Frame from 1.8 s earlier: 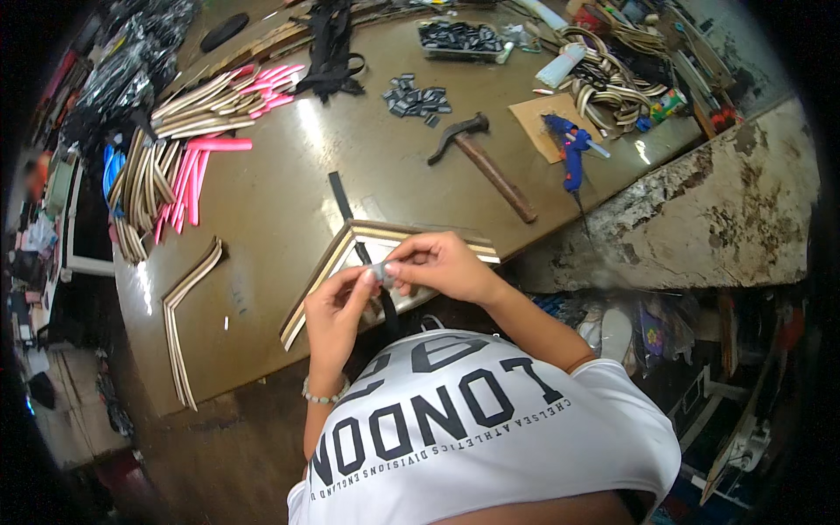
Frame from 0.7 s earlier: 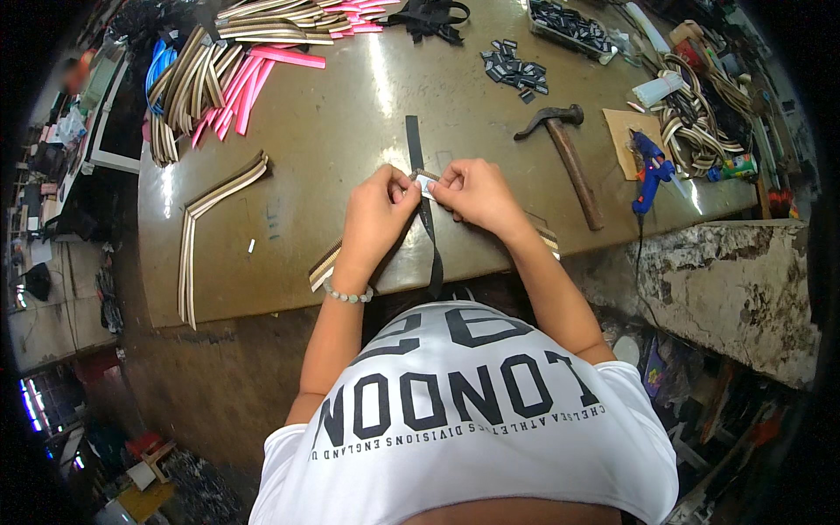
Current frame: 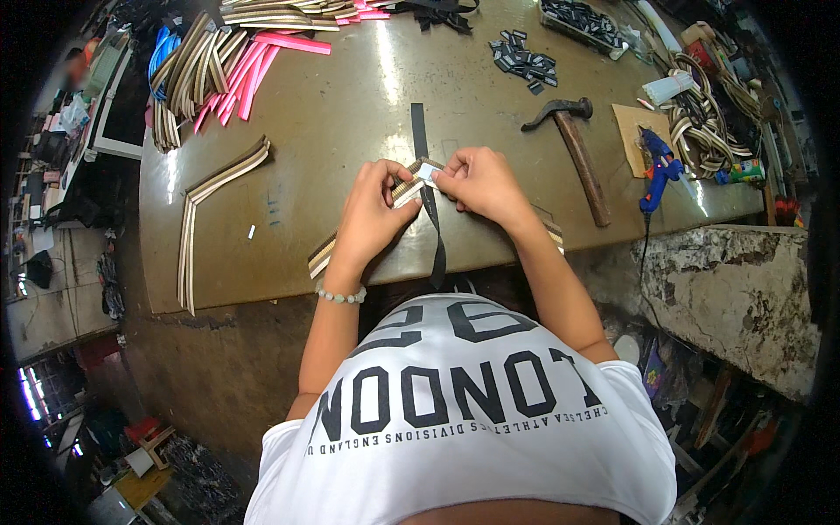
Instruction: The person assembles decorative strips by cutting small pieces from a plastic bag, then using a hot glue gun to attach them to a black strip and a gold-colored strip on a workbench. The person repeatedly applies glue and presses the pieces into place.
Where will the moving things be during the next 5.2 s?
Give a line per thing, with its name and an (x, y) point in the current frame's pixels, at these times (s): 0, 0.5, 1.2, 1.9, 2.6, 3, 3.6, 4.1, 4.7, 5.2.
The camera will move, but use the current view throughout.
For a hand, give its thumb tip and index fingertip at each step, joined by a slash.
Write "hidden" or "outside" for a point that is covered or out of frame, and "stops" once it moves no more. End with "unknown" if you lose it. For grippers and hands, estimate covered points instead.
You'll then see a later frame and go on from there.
gold striped V-shaped strap: (420, 169) (420, 170) (428, 171) (419, 199) (419, 196) (424, 192) (413, 54) (191, 53) hidden hidden
black ribbon strip: (428, 199) (432, 198) (431, 139) (415, 127) (415, 127) (422, 116) (406, 41) hidden hidden hidden
small grey label: (428, 172) (426, 173) (432, 174) (430, 195) (430, 195) (419, 192) (415, 38) hidden hidden hidden
wooden-handled hammer: (576, 152) (576, 152) (576, 152) (590, 134) (511, 156) (591, 151) (583, 161) (591, 150) stops
round clear plastic container: (639, 42) (639, 42) (639, 42) (639, 42) (639, 42) (639, 42) (639, 42) (639, 42) (640, 23) (506, 55)
small bunch of grey labels: hidden hidden hidden hidden hidden hidden hidden hidden (640, 19) (502, 60)
left hand: (415, 204)/(405, 179) (418, 194)/(410, 184) (429, 179)/(411, 175) (398, 182)/(404, 162) (425, 194)/(398, 175) (410, 191)/(398, 177) (370, 37)/(372, 36) (187, 50)/(183, 51) (142, 149)/(133, 140) (442, 135)/(393, 33)
right hand: (434, 178)/(450, 186) (433, 178)/(450, 184) (431, 127)/(418, 119) (588, 146)/(592, 154) (521, 184)/(530, 190) (595, 164)/(610, 169) (584, 173)/(602, 173) (607, 141)/(629, 140) (633, 36)/(637, 33) (536, 128)/(531, 97)

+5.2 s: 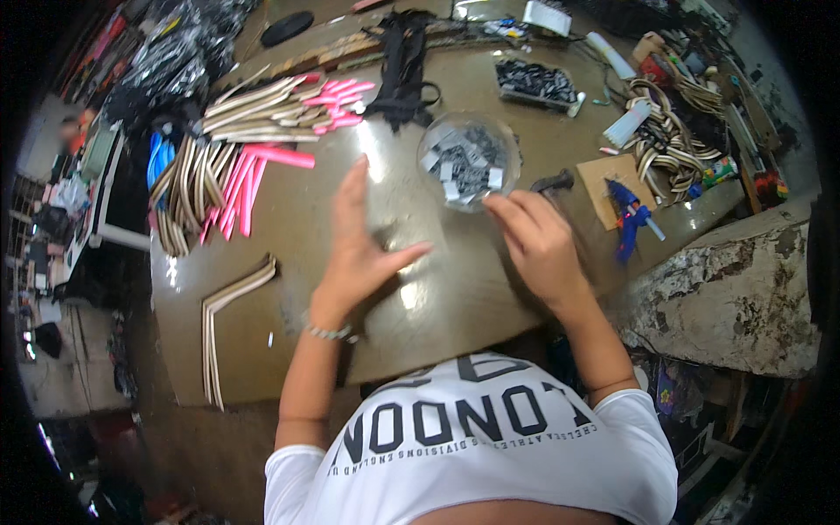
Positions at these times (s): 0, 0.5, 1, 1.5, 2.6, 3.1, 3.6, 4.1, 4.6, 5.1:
round clear plastic container: (469, 160) (419, 288) (408, 297) (414, 290) (564, 59) hidden hidden hidden hidden hidden
small bunch of grey labels: (465, 168) (416, 274) (417, 287) (435, 251) (558, 47) hidden hidden hidden hidden hidden
left hand: (424, 245)/(366, 160) (427, 300)/(391, 236) (431, 315)/(391, 248) (429, 316)/(388, 246) (418, 301)/(385, 251) (414, 302)/(403, 268) (403, 293)/(398, 263) (392, 278)/(385, 252) (405, 291)/(400, 264) (268, 382)/(252, 369)
right hand: (504, 225)/(495, 200) (426, 296)/(430, 262) (425, 277)/(430, 263) (448, 243)/(448, 228) (561, 73)/(558, 68) (573, 77)/(583, 90) (525, 81)/(528, 76) (472, 403)/(472, 392) (466, 394)/(460, 388) (511, 273)/(499, 271)

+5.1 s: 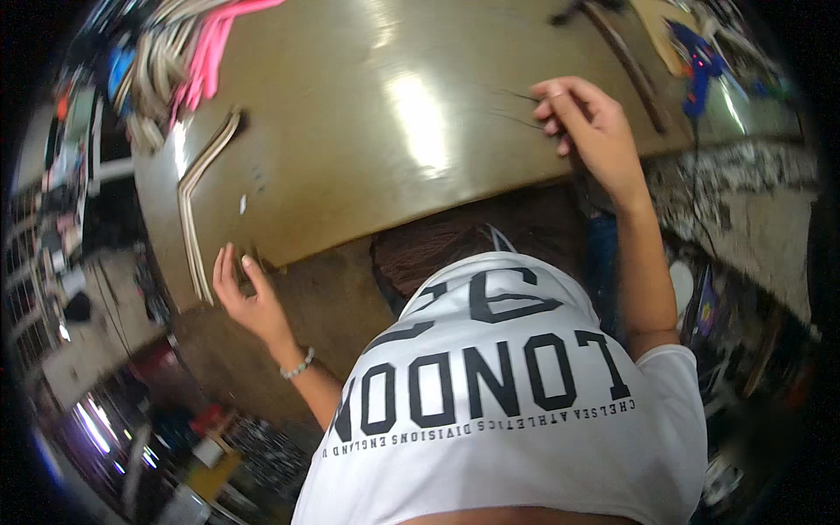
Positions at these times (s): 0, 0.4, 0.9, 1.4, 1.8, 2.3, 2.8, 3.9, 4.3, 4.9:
wooden drawer: hidden hidden hidden (606, 177) (629, 218) (626, 199) hidden (629, 209) (622, 175) hidden
left hand: (246, 260)/(228, 248) (292, 251)/(307, 215) (333, 238)/(346, 219) (472, 281)/(486, 248) (366, 166)/(391, 146) (370, 162)/(390, 145) (357, 160)/(375, 139) (373, 175)/(391, 160) (385, 174)/(403, 164) (361, 167)/(383, 156)
right hand: (550, 90)/(533, 92) (474, 104)/(470, 91) (584, 204)/(586, 199) (621, 165)/(595, 151) (622, 219)/(607, 209) (612, 194)/(599, 183) (630, 155)/(621, 149) (626, 233)/(622, 213) (633, 162)/(615, 149) outside

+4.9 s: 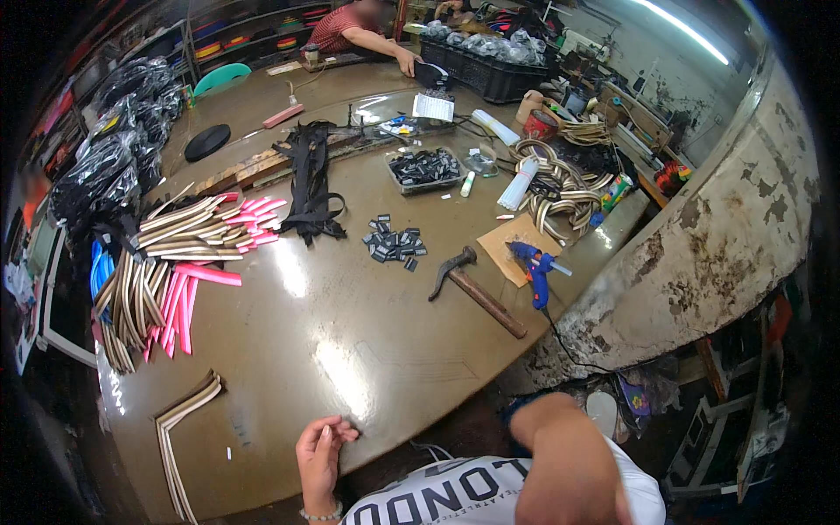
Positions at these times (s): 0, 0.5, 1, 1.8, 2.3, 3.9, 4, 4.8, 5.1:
black plastic crate: (483, 71) (483, 71) (483, 71) (483, 71) (478, 63) (477, 60) (478, 58) (468, 31) (468, 31)
left hand: (325, 429)/(337, 419) (298, 430)/(310, 420) (283, 415)/(307, 403) (253, 360)/(230, 383) (250, 374)/(239, 397) (245, 366)/(232, 389) stops
right hand: (637, 518)/outside (621, 447)/(565, 501) (386, 14)/(318, 6) outside (489, 52)/(489, 50) (484, 85)/(490, 79) (485, 85)/(490, 79) (481, 67)/(497, 57) (497, 59)/(506, 61)

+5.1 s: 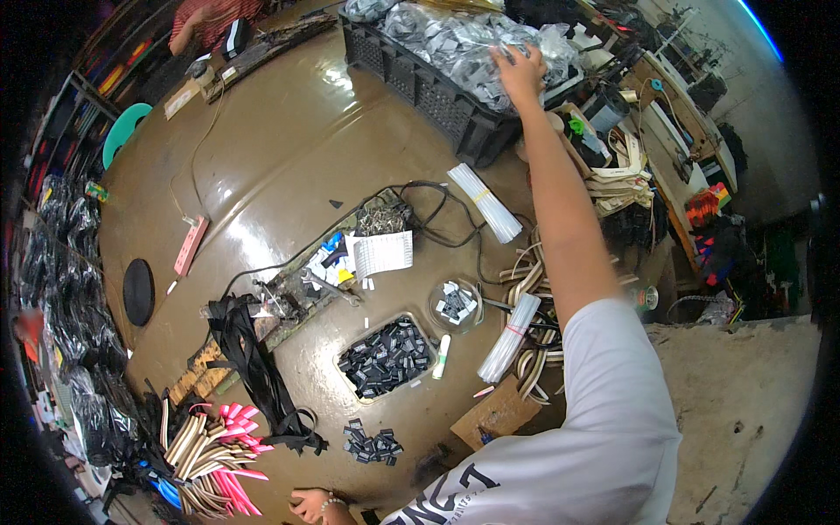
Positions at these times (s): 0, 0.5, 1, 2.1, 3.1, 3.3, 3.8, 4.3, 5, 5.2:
bunch of clear bags of labels: (483, 59) (493, 55) (343, 78) (361, 152) (361, 152) (361, 152) (361, 152) (396, 62) (465, 46) (475, 51)
knotted clear bag of labels: hidden hidden hidden (513, 48) (513, 9) (514, 125) (458, 231) stops
right hand: (488, 50)/(504, 46) (513, 48)/(524, 45) (366, 67)/(363, 66) (466, 48)/(463, 39) outside (550, 63)/(565, 74) (351, 187)/(358, 136) (417, 23)/(419, 23) (471, 59)/(471, 28) (478, 76)/(477, 35)

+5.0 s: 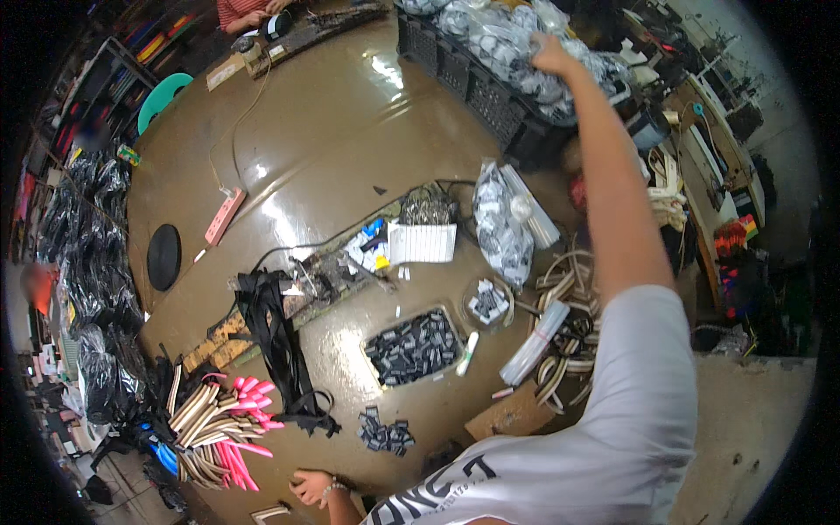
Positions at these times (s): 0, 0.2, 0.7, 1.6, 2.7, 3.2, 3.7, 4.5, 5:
bunch of clear bags of labels: (518, 50) (534, 58) (534, 58) (534, 58) (534, 58) (534, 58) (534, 58) (534, 58) hidden
knotted clear bag of labels: (503, 226) (503, 226) (526, 229) (371, 491) (370, 498) (366, 499) (372, 506) (364, 501) (359, 498)
left hand: (292, 474)/(290, 488) (292, 470)/(289, 484) (306, 456)/(295, 467) unknown
right hand: (523, 63)/(525, 32) (531, 81)/(533, 41) (529, 235)/(551, 215) (373, 507)/(369, 490) (370, 502)/(365, 487) (355, 494)/(348, 488) (367, 507)/(344, 494) (365, 500)/(350, 504) (361, 504)/(350, 504)

